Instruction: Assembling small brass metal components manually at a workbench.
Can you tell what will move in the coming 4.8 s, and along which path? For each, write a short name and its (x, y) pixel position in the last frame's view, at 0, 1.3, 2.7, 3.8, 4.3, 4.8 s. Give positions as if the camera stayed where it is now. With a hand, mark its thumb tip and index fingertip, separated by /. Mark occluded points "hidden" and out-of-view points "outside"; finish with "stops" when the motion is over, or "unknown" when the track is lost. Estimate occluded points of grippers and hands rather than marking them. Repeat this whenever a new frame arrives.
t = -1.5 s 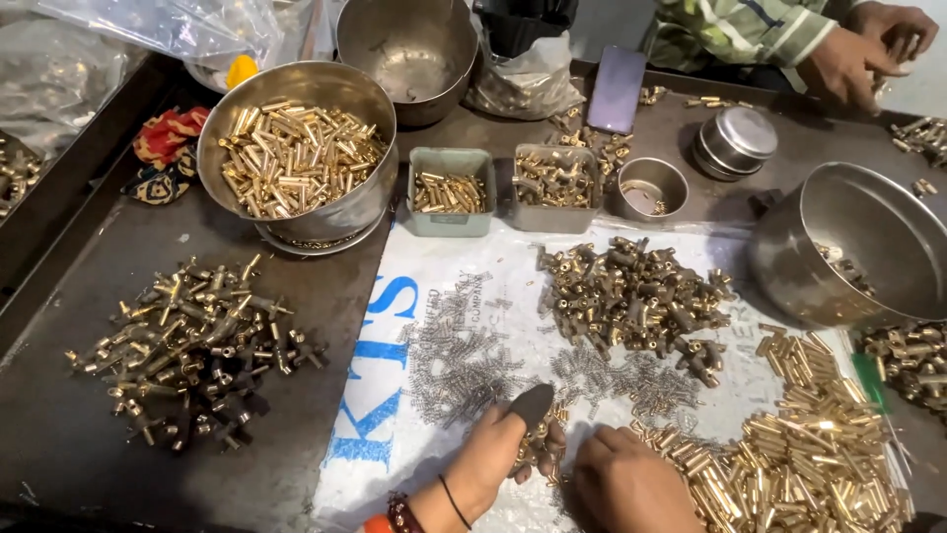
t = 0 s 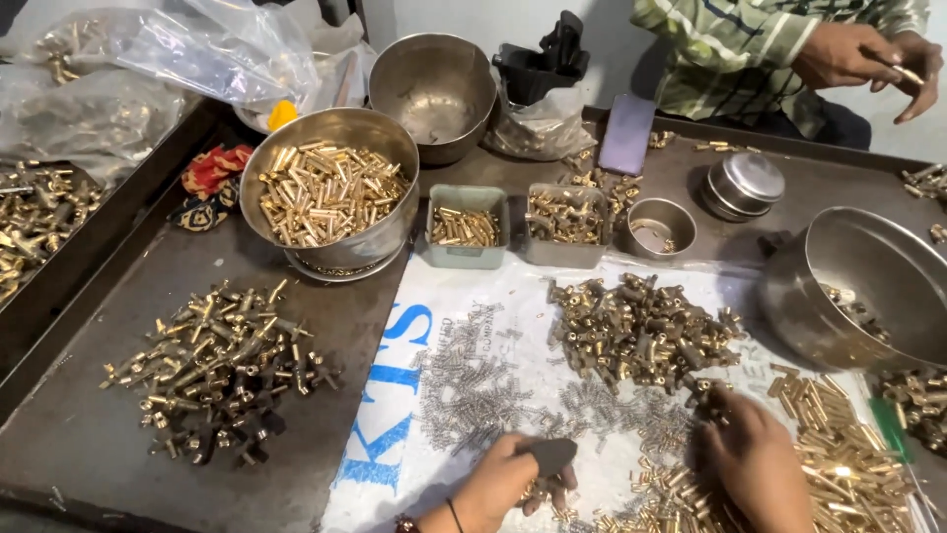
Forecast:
brass valve body: (550, 489) (550, 485) (550, 460) (562, 472) (563, 477) (556, 479)
small brass pin: hidden hidden hidden (593, 480) (617, 455) (585, 478)
left hand: (557, 447)/(565, 480) (572, 509)/(579, 484) (573, 475)/(579, 465) (567, 485)/(573, 461) (571, 503)/(579, 477) (561, 498)/(573, 477)
right hand: (712, 421)/(724, 385) (680, 461)/(685, 424) (763, 490)/(781, 462) (610, 486)/(600, 467) (637, 478)/(625, 453) (593, 489)/(586, 473)

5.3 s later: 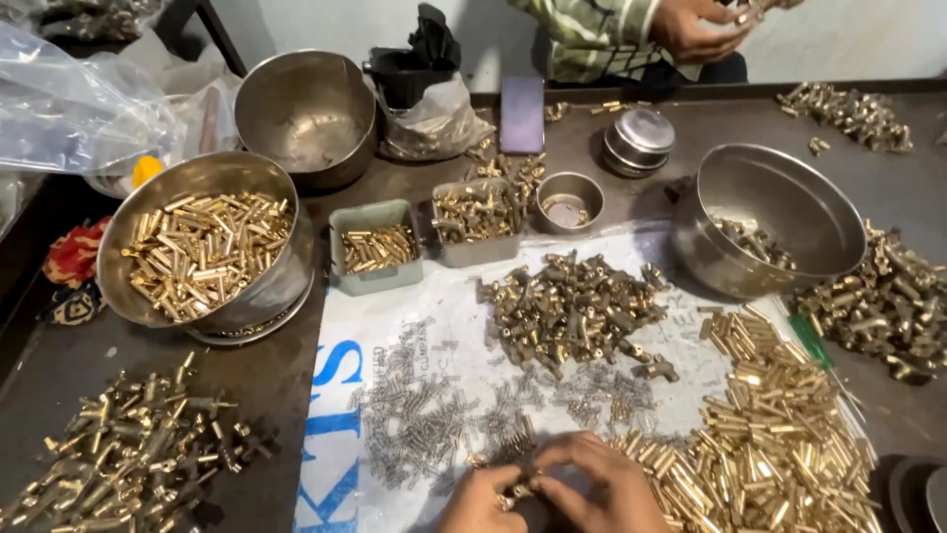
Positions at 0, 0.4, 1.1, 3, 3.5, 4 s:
left hand: (535, 510)/(543, 483) (524, 500)/(520, 496) (508, 455)/(525, 465) unknown
right hand: (540, 484)/(539, 468) (540, 502)/(535, 483) (577, 519)/(561, 494) (688, 438)/(678, 422) (642, 414)/(638, 388) (572, 444)/(568, 433)

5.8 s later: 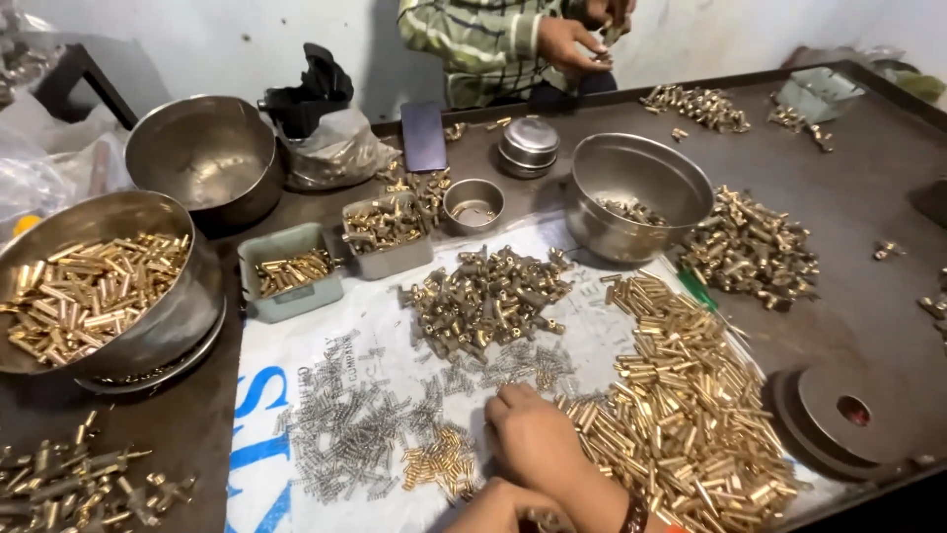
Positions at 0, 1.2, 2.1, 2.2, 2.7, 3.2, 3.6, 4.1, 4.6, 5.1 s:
brass valve body: hidden (528, 480) (490, 478) (487, 471) (486, 470) (498, 481) (494, 481) (475, 464) (474, 472) (473, 481)
right hand: (493, 432)/(498, 421) (554, 461)/(547, 427) (550, 457)/(547, 436) (550, 456)/(548, 434) (503, 474)/(501, 456) (502, 476)/(503, 461) (500, 472)/(501, 456) (543, 360)/(543, 338) (552, 342)/(552, 328) (528, 450)/(521, 436)

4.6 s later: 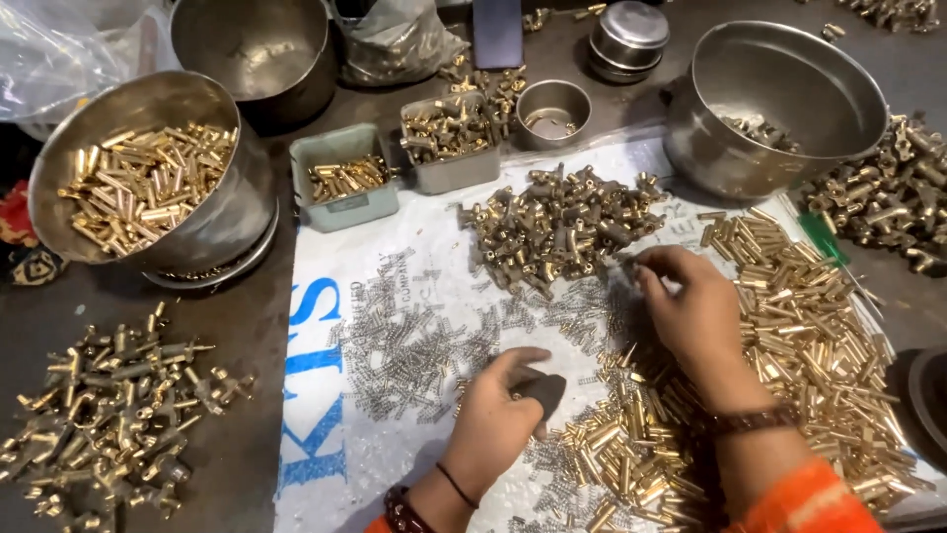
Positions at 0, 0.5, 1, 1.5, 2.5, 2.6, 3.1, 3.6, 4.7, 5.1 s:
brass valve body: (531, 403) (529, 411) (557, 373) (559, 384) (528, 367) (534, 367) (564, 396) (573, 402) (557, 393) (557, 389)
left hand: (534, 411)/(554, 363) (522, 389)/(540, 368) (548, 409)/(562, 364) (566, 411)/(563, 365) (539, 383)/(553, 368) (544, 399)/(556, 374) (559, 429)/(569, 385) (579, 434)/(596, 398) (565, 424)/(581, 383) (577, 412)/(589, 379)
right hand: (637, 279)/(637, 263) (593, 390)/(587, 375) (593, 346)/(589, 326) (587, 386)/(583, 364) (671, 334)/(669, 320) (668, 343)/(668, 329) (611, 380)/(602, 353) (606, 389)/(600, 370) (584, 406)/(573, 377) (743, 303)/(742, 280)

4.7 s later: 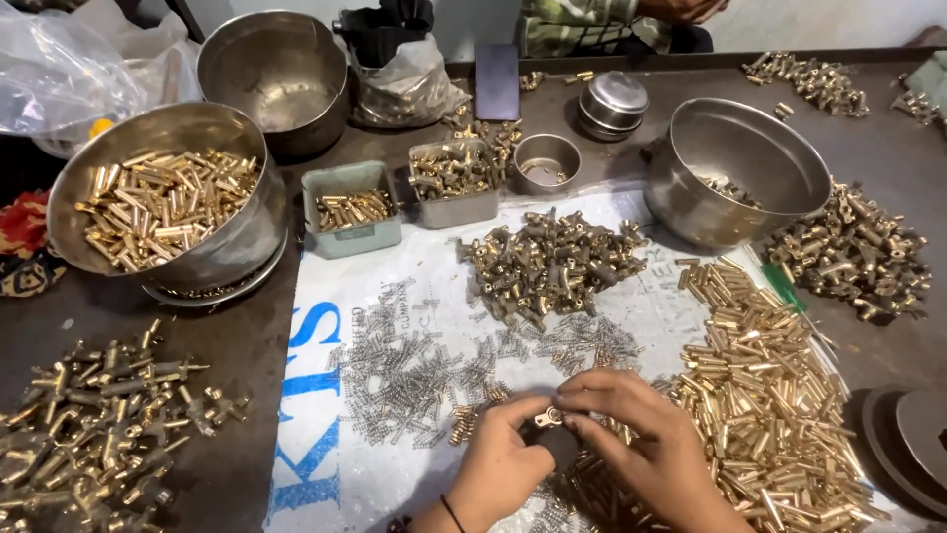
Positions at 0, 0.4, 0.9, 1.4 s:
brass valve body: (549, 419) (551, 414) (545, 416) (569, 432)
right hand: (577, 429)/(567, 401) (717, 337)/(716, 316) (674, 359)/(673, 345) (602, 406)/(590, 395)

